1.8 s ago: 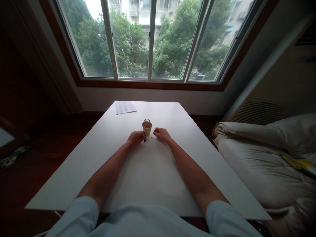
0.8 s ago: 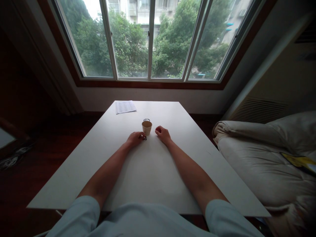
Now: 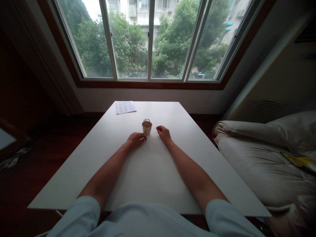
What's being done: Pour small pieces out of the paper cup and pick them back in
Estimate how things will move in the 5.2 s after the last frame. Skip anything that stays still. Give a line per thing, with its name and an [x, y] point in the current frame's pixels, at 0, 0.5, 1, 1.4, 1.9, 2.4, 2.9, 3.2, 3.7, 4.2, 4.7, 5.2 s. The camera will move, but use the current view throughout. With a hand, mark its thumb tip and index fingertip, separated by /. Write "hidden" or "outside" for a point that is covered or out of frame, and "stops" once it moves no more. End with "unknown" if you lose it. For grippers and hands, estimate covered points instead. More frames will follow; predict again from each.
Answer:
left hand: [145, 139]/[145, 139] [147, 139]/[147, 140] [148, 138]/[148, 139] [147, 132]/[149, 131] [144, 130]/[144, 130] [144, 130]/[146, 130] [143, 129]/[146, 129] [141, 129]/[144, 128] [143, 128]/[145, 128] [143, 130]/[145, 128] [143, 130]/[146, 125] [147, 129]/[148, 122]
right hand: [159, 130]/[157, 129] [159, 130]/[156, 129] [160, 128]/[157, 126] [154, 126]/[150, 122] [151, 130]/[148, 127] [155, 128]/[153, 126] [153, 130]/[151, 126] [151, 132]/[151, 134] [148, 136]/[147, 137] unknown

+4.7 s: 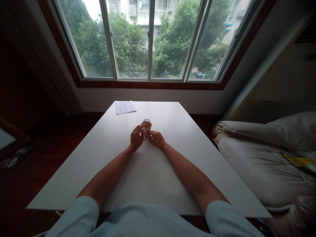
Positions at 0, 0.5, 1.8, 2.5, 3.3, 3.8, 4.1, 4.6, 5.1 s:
left hand: [142, 130]/[146, 125] [146, 130]/[148, 122] [135, 130]/[138, 128] [139, 135]/[140, 134] [145, 139]/[143, 139] [144, 139]/[145, 139] [143, 137]/[144, 138] stops

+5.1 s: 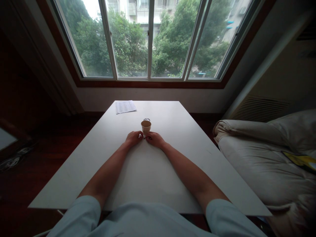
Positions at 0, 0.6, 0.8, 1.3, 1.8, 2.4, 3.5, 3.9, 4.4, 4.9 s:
left hand: [142, 136]/[142, 136] [143, 136]/[143, 137] [144, 137]/[144, 137] [143, 136]/[143, 136] [143, 136]/[143, 136] [143, 136]/[143, 137] [141, 129]/[142, 130] stops
right hand: [148, 139]/[147, 139] [150, 135]/[149, 136] [151, 134]/[148, 135] [151, 132]/[148, 132] [149, 132]/[146, 126] [147, 133]/[145, 125] [148, 133]/[146, 130] stops

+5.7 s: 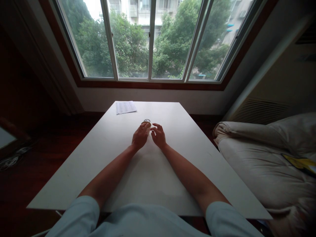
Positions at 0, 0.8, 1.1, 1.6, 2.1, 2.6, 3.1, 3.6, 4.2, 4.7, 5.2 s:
small dark piece: [145, 139] [145, 139] [145, 139] [145, 139] hidden hidden hidden hidden hidden hidden [152, 128]
left hand: [147, 132]/[150, 124] [141, 130]/[142, 124] [135, 132]/[137, 131] [137, 136]/[140, 135] [139, 137]/[141, 137] [139, 136]/[140, 136] [144, 140]/[145, 140] [144, 140]/[145, 140] [143, 139]/[144, 139] [143, 138]/[144, 138] [142, 136]/[144, 136]
right hand: [154, 131]/[150, 130] [153, 131]/[150, 130] [150, 134]/[148, 135] [147, 139]/[145, 139] [146, 141]/[144, 140] [146, 140]/[144, 140] [150, 138]/[148, 138] [154, 136]/[151, 136] [149, 141]/[146, 140] [149, 138]/[148, 138] [151, 129]/[150, 128]

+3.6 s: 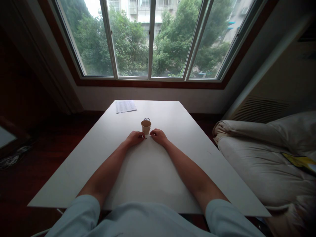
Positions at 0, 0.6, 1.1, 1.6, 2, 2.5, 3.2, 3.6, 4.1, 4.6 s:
left hand: [143, 138]/[145, 138] [143, 138]/[144, 138] [142, 137]/[143, 136] [142, 135]/[143, 135] [142, 135]/[143, 134] [142, 133]/[143, 133] [144, 124]/[143, 124] [145, 125]/[144, 125] [138, 128]/[138, 129] [141, 137]/[142, 136]
right hand: [153, 135]/[151, 135] [149, 139]/[146, 138] [149, 137]/[147, 137] [151, 128]/[150, 127] [151, 126]/[150, 126] [155, 126]/[153, 127] [153, 130]/[152, 130] [152, 130]/[151, 130] stops

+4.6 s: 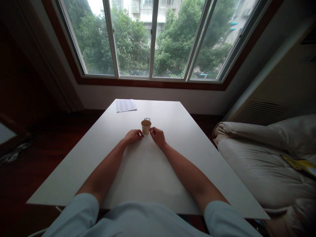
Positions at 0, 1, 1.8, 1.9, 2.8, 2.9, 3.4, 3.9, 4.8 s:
left hand: [142, 137]/[143, 136] [141, 138]/[142, 136] [143, 137]/[142, 137] [143, 137]/[143, 137] [142, 137]/[144, 137] [142, 137]/[144, 137] [141, 136]/[144, 135] [140, 132]/[143, 131] [140, 127]/[142, 127]
right hand: [151, 131]/[150, 132] [147, 139]/[144, 138] [147, 138]/[147, 138] [147, 138]/[147, 137] [150, 128]/[149, 127] [151, 126]/[150, 125] [151, 125]/[150, 126] [155, 125]/[153, 125] [157, 127]/[156, 128]

